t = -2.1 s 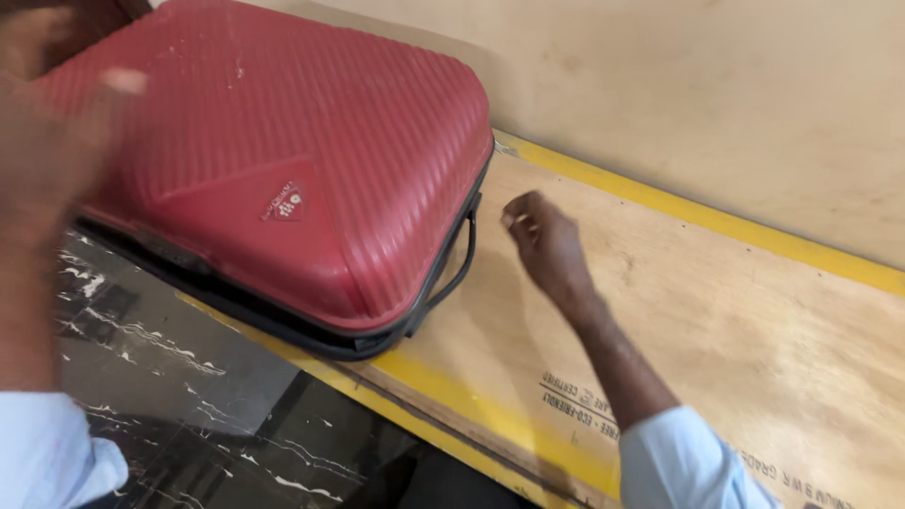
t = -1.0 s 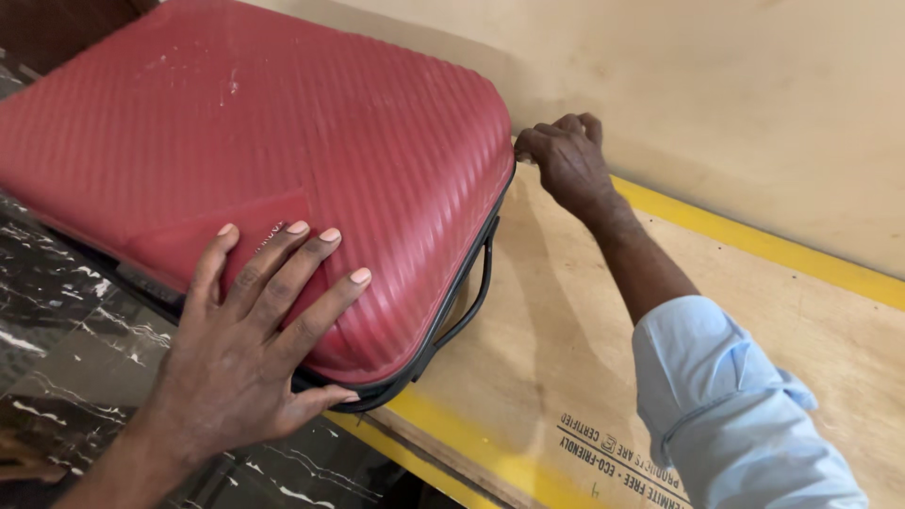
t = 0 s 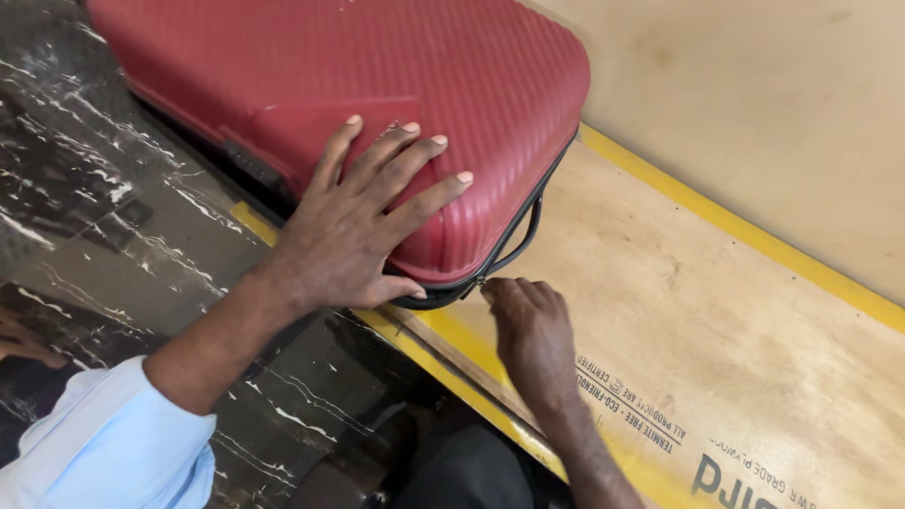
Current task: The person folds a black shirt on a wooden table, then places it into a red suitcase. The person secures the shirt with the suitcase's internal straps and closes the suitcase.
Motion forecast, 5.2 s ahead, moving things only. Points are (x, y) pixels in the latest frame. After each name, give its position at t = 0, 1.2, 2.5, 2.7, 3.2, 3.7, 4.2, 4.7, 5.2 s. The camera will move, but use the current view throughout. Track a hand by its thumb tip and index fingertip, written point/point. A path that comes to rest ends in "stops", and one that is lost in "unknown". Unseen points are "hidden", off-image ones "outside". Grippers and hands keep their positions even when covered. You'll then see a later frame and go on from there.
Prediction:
red hard-shell suitcase: (353, 113) (367, 157) (359, 119) (357, 104) (365, 104) (365, 99) (362, 102) (333, 106) (350, 122)
left hand: (418, 297)/(463, 178) (402, 326)/(372, 297) (165, 142)/(169, 152) (132, 109)/(130, 122) (117, 93)/(112, 107) (124, 103)/(130, 115) (162, 128)/(164, 136) (318, 256)/(316, 254) (436, 321)/(427, 310)
right hand: (493, 298)/(488, 289) (446, 332)/(457, 317) (393, 281)/(379, 253) (396, 284)/(377, 246) (398, 284)/(380, 247) (393, 288)/(381, 263) (391, 285)/(381, 267) (411, 315)/(399, 293) (451, 315)/(456, 311)

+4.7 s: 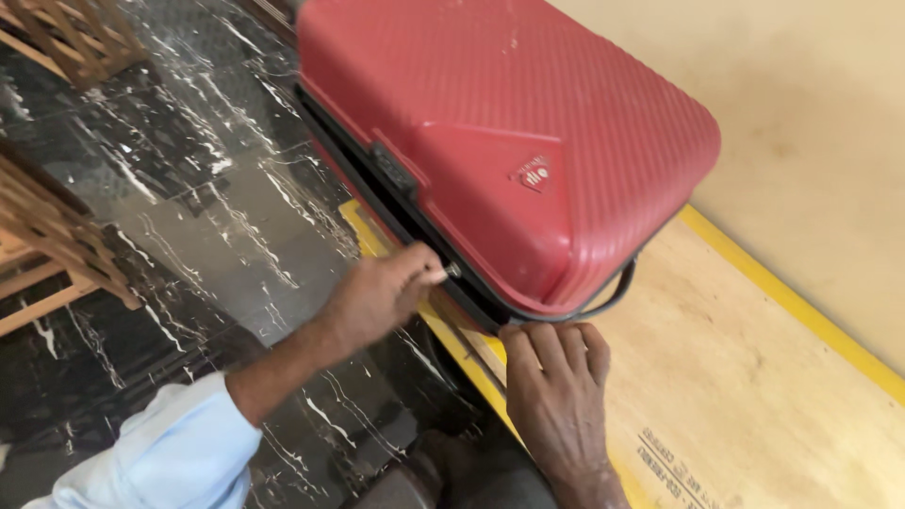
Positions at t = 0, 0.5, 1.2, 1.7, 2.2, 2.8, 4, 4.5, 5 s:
red hard-shell suitcase: (495, 148) (491, 160) (501, 167) (494, 169) (471, 144) (467, 135) (486, 139) (537, 166) (535, 142)
left hand: (434, 274)/(431, 271) (529, 363)/(523, 350) (527, 361)/(554, 336) (562, 328)/(588, 296) (546, 332)/(583, 295) (551, 335)/(588, 294) (420, 167)/(393, 130) outside outside
right hand: (513, 353)/(510, 329) (541, 360)/(542, 358) (540, 353)/(545, 355) (613, 324)/(619, 322) (684, 222)/(693, 229) (672, 199)/(683, 201) (512, 308)/(551, 216) (741, 79)/outside (800, 61)/(867, 9)

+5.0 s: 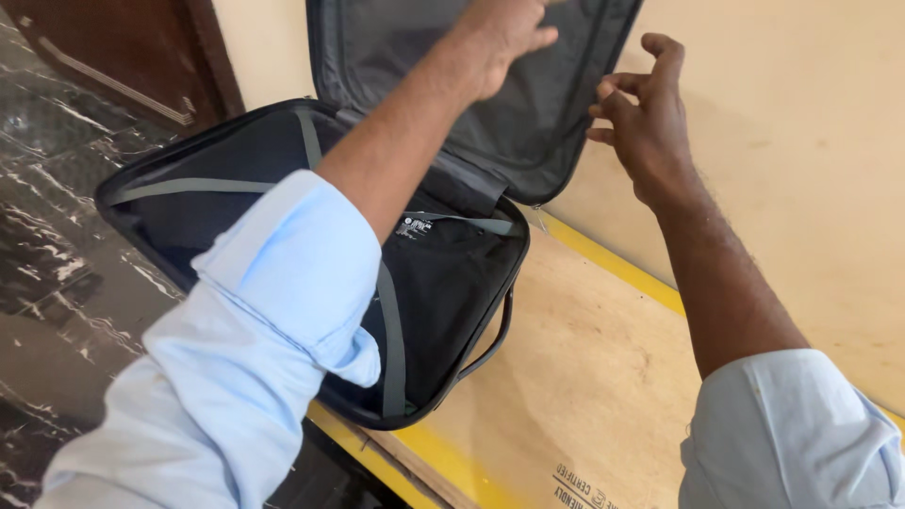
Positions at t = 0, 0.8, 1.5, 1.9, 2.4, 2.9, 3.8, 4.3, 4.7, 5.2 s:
red hard-shell suitcase: (403, 184) (351, 192) stops
grey buckle strap: (247, 185) (271, 167) (259, 178) (267, 177) (265, 174) (239, 146) (167, 158) (119, 166) stops
grey buckle strap: (390, 304) (390, 304) (342, 241) (361, 245) (367, 247) (408, 252) (394, 397) stops
stack of folded shirts: (431, 290) (431, 290) (431, 290) (431, 290) (431, 290) (431, 290) (431, 290) (401, 245) (403, 245) (390, 241)
left hand: outside (309, 195)/(330, 162) (325, 204)/(330, 179) (334, 197)/(340, 187) (331, 195)/(333, 184) (277, 123)/(273, 130) (193, 118)/(164, 96) (245, 245)/(217, 226) (242, 244)/(225, 231) (263, 244)/(303, 242)
right hand: (603, 88)/(644, 40) (408, 237)/(413, 220) (344, 198)/(348, 200) (350, 206)/(353, 200) (346, 204)/(358, 193) (429, 198)/(435, 181) (541, 368)/(554, 353) (338, 339)/(314, 233) (350, 304)/(315, 245) (365, 280)/(373, 190)

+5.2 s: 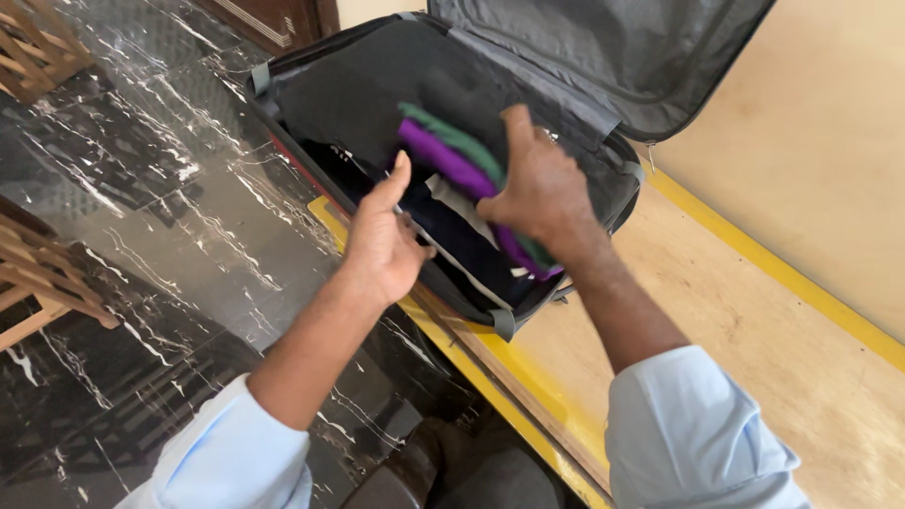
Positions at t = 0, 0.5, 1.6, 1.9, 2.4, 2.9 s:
stack of folded shirts: (495, 177) (493, 185) (498, 166) (500, 163) (492, 169) (514, 175)
left hand: (399, 159)/(423, 166) (423, 154)/(421, 192) (442, 206)/(437, 189) (451, 200)/(452, 201) (441, 186)/(470, 182) (450, 160)/(498, 147)
right hand: (481, 207)/(505, 115) (467, 239)/(468, 148) (506, 182)/(553, 93) (509, 180)/(556, 93) (500, 189)/(547, 100) (509, 197)/(544, 100)

